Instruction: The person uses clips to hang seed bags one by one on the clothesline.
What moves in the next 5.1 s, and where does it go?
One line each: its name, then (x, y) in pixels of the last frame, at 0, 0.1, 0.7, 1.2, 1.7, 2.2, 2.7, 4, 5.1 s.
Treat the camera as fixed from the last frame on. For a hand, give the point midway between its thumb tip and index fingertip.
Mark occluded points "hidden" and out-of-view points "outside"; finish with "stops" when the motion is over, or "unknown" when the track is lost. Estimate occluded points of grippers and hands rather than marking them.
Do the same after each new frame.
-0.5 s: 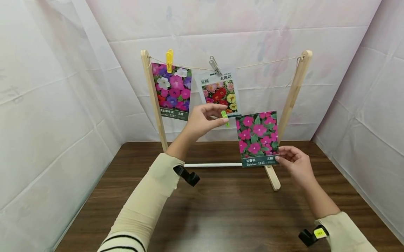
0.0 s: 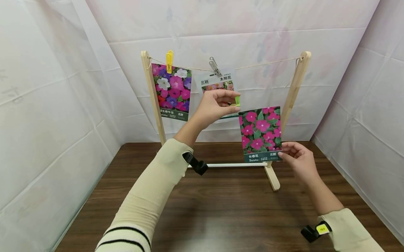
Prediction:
green plastic clothespin: (237, 102) (240, 98) (246, 80) (253, 58) (254, 57) (261, 59) (263, 62) (264, 66) (264, 66)
pink periwinkle seed packet: (261, 134) (260, 134) (261, 123) (260, 117) (266, 106) (262, 98) (262, 94) (262, 96) (258, 95)
left hand: (235, 101) (236, 96) (244, 77) (250, 52) (249, 50) (257, 51) (260, 54) (257, 57) (239, 81)
right hand: (274, 150) (274, 148) (275, 139) (273, 133) (277, 124) (272, 116) (272, 112) (275, 114) (275, 123)

